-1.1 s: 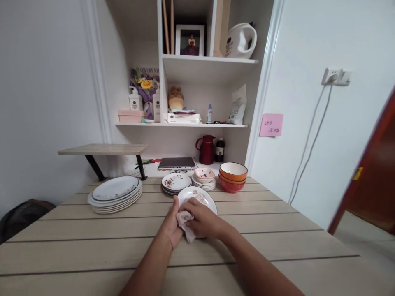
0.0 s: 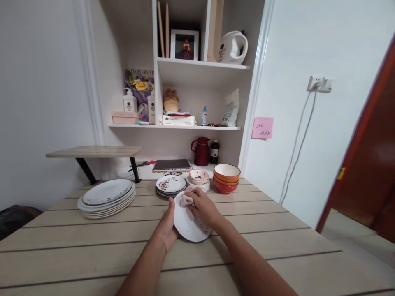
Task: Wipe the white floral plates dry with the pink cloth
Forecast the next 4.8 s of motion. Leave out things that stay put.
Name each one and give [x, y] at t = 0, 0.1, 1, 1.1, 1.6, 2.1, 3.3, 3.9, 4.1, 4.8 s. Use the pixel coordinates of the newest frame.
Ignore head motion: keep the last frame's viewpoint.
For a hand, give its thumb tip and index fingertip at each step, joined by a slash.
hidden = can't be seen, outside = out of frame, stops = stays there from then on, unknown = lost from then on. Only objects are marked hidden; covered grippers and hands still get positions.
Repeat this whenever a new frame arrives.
pink cloth: [188, 201] [193, 203] [190, 199] [193, 202] [180, 222] [196, 201] [199, 208] [179, 203] [179, 217] [193, 196]
left hand: [175, 198]/[188, 200] [175, 198]/[187, 200] [175, 198]/[187, 199] [175, 198]/[185, 198] [172, 199]/[190, 201] [175, 199]/[190, 200] [182, 202]/[184, 199] [170, 199]/[187, 199] [169, 198]/[188, 200] [181, 200]/[186, 198]
right hand: [193, 208]/[184, 198] [197, 209]/[190, 199] [194, 208]/[185, 197] [199, 209]/[190, 199] [184, 225]/[178, 215] [198, 203]/[199, 196] [205, 209]/[198, 208] [180, 227]/[176, 220] [193, 241]/[189, 239] [194, 203]/[190, 195]

